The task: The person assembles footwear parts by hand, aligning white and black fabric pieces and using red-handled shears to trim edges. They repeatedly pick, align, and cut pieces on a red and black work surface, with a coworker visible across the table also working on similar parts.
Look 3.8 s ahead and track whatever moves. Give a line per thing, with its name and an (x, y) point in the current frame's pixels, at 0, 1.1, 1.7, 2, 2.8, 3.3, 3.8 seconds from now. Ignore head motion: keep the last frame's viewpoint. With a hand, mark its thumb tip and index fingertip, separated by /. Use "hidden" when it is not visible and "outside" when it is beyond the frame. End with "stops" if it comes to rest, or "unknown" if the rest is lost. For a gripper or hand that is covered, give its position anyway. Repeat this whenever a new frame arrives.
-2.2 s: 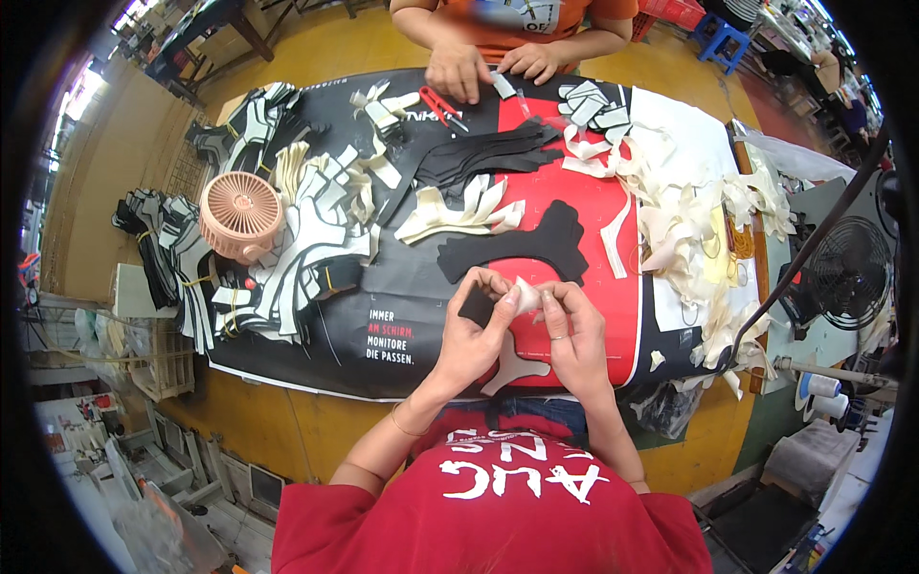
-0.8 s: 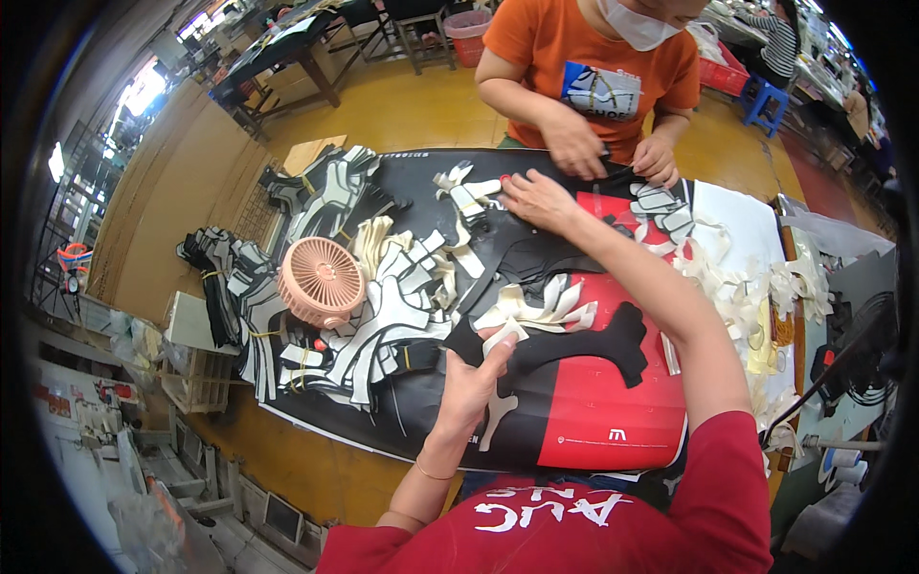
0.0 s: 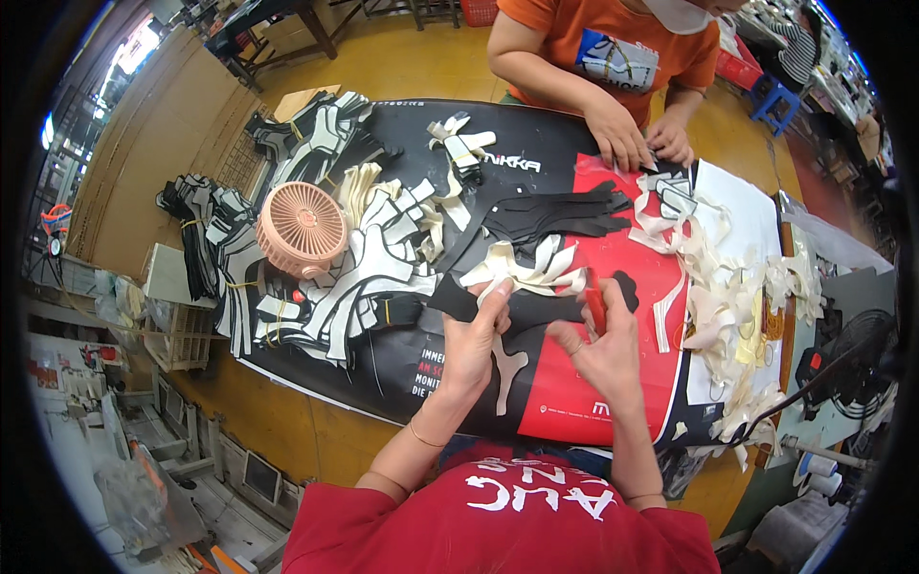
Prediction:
red-handled shears: (595, 306) (546, 370) (614, 322) (588, 339) stops
black and white layered fabric piece: (481, 306) (523, 330) (495, 320) (499, 324) (507, 324) (509, 323) (514, 324)
left hand: (507, 284)/(510, 289) (543, 329)/(547, 317) (518, 313)/(525, 317) (533, 315)/(538, 316) (542, 314)/(549, 314) (545, 315)/(550, 318) (548, 316)/(554, 323)
right hand: (557, 307)/(572, 291) (566, 331)/(564, 306) (589, 320)/(601, 289) (559, 345)/(583, 307) (563, 343)/(584, 314) (565, 342)/(586, 316) (569, 344)/(587, 323)

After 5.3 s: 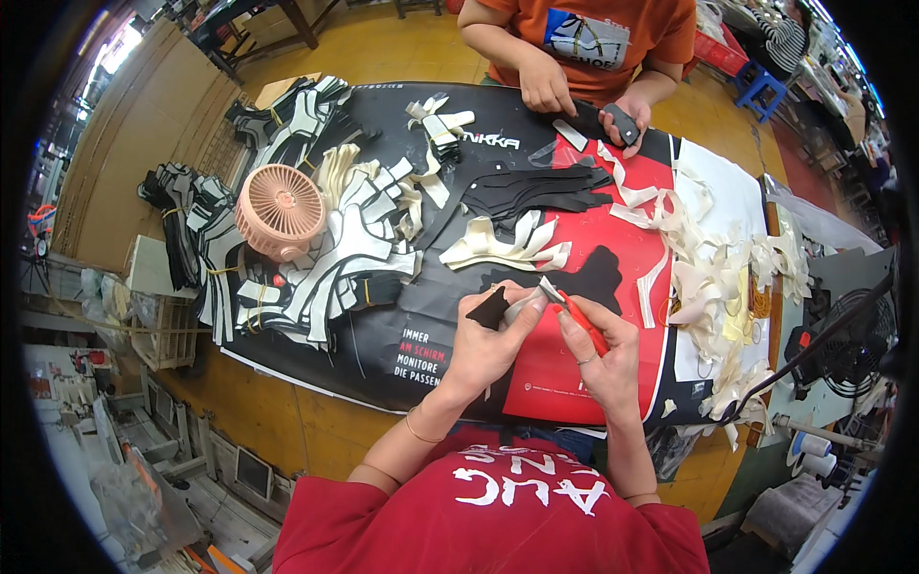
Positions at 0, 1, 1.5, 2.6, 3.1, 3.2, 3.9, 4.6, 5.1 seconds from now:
red-handled shears: (577, 316) (571, 320) (573, 323) (574, 333) (624, 258) (631, 246) stops
black and white layered fabric piece: (504, 307) (507, 308) (509, 313) (511, 335) (502, 367) (505, 402) (540, 372) (538, 365) (548, 367)
left hand: (541, 300)/(543, 300) (529, 310)/(531, 302) (533, 314)/(535, 307) (529, 333)/(532, 324) (529, 369)/(526, 312) (505, 339)/(515, 300) (481, 355)/(472, 327) (518, 410)/(515, 359) (543, 396)/(529, 342)
right hand: (562, 321)/(561, 302) (554, 326)/(554, 311) (557, 329)/(554, 320) (560, 340)/(557, 333) (576, 309)/(617, 273) (542, 362)/(545, 330) (561, 376)/(580, 351) (533, 386)/(560, 341) (557, 371)/(580, 332)

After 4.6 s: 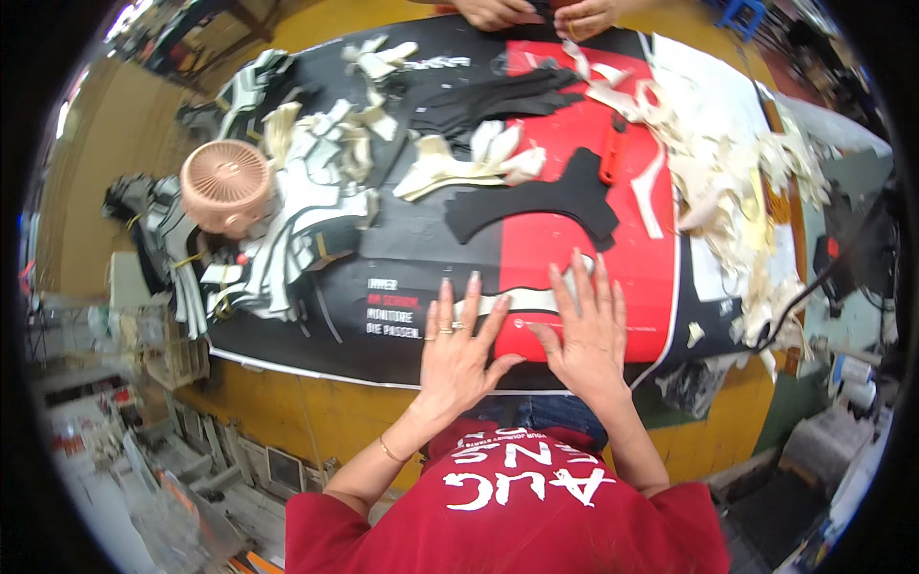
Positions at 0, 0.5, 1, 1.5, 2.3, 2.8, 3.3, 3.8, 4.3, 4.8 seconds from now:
black and white layered fabric piece: (533, 300) (545, 301) (487, 318) (279, 220) hidden hidden hidden hidden hidden hidden
cream Y-shaped fabric piece: hidden hidden hidden hidden (759, 169) (778, 187) (694, 211) (714, 230) (717, 223) (595, 314)
left hand: (519, 357)/(505, 297) (545, 337)/(516, 273) (465, 333)/(462, 316) (293, 221)/(279, 204) (732, 213)/(728, 173) (758, 226)/(752, 160) (672, 170)/(680, 164) (617, 151)/(630, 142) (661, 334)/(680, 252) (585, 321)/(595, 304)
right hand: (530, 326)/(553, 268) (557, 305)/(576, 255) (640, 279)/(639, 268) (655, 238)/(659, 231) (767, 164)/(764, 165) (789, 206)/(779, 183) (737, 271)/(730, 182) (739, 256)/(730, 167) (724, 285)/(723, 210) (598, 372)/(598, 339)

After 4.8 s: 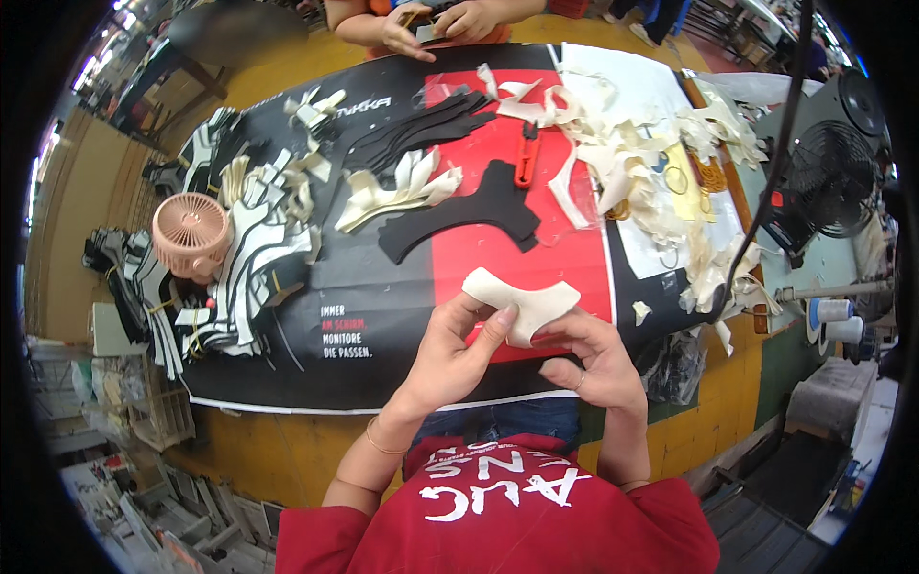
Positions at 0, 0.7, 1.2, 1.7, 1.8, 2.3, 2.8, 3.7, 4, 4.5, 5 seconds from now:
cream Y-shaped fabric piece: (523, 304) (488, 294) (488, 275) (487, 270) (488, 272) (484, 282) (364, 209) (416, 291) (460, 289) (485, 301) (471, 316)
left hand: (511, 311)/(521, 296) (515, 355)/(501, 326) (453, 311)/(472, 306) (463, 315)/(467, 300) (461, 313)/(466, 299) (429, 300)/(445, 302) (322, 233)/(337, 230) (405, 277)/(400, 241) (434, 299)/(435, 272) (449, 321)/(452, 312) (432, 315)/(420, 310)
right hand: (536, 359)/(532, 328) (524, 345)/(514, 325) (471, 351)/(476, 304) (477, 337)/(476, 298) (477, 337)/(474, 300) (485, 296)/(476, 278) (386, 219)/(403, 227) (425, 303)/(444, 235) (462, 269)/(465, 274) (491, 294)/(496, 281) (505, 348)/(497, 338)

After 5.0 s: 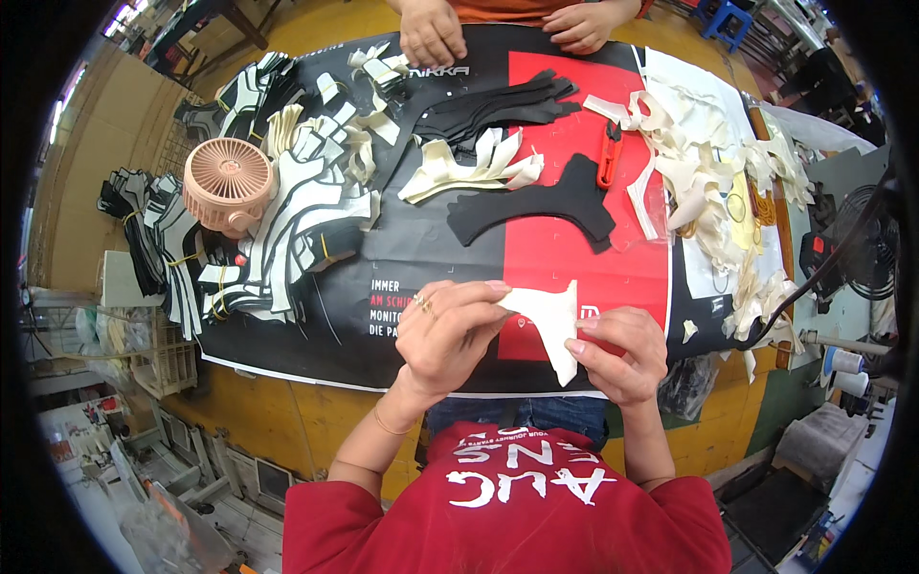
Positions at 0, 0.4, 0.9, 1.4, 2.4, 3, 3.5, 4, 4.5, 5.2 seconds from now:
cream Y-shaped fabric piece: (549, 316) (596, 286) (597, 287) (577, 267) (575, 267) (584, 272) stops
left hand: (506, 308)/(502, 304) (504, 304)/(508, 294) (487, 298)/(497, 284) (517, 310)/(524, 285) (536, 326)/(545, 294) (533, 327)/(543, 308) (531, 331)/(545, 305) (540, 335)/(546, 318) (534, 337)/(544, 320) (537, 341)/(546, 326)
right hand: (572, 351)/(572, 341) (638, 288)/(632, 284) (640, 288)/(633, 283) (577, 319)/(589, 314) (555, 323)/(554, 317) (549, 331)/(553, 322) (557, 330)/(558, 325) (555, 336)/(559, 328) (556, 340)/(556, 331) (555, 342)/(554, 336)

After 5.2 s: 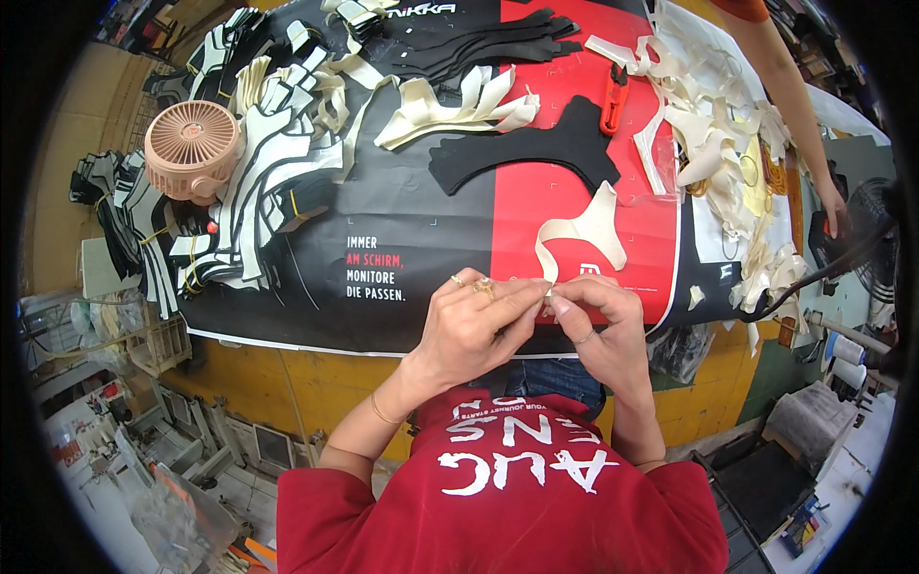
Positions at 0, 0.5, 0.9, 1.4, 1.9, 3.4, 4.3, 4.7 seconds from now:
cream Y-shaped fabric piece: (586, 230) (564, 241) (540, 256) (528, 273) (581, 246) (415, 306) (406, 361) (465, 299)
left hand: (531, 303)/(541, 287) (491, 266)/(506, 267) (520, 288)/(531, 283) (529, 317)/(542, 324) (469, 269)/(491, 271) (368, 295)/(390, 296) (334, 309)/(345, 331) (336, 341)/(352, 341)
right hand: (551, 306)/(550, 298) (582, 304)/(578, 303) (581, 300)/(568, 271) (556, 281)/(560, 245) (665, 225)/(683, 206) (766, 211)/(789, 208) (502, 295)/(430, 316) (533, 288)/(523, 251)

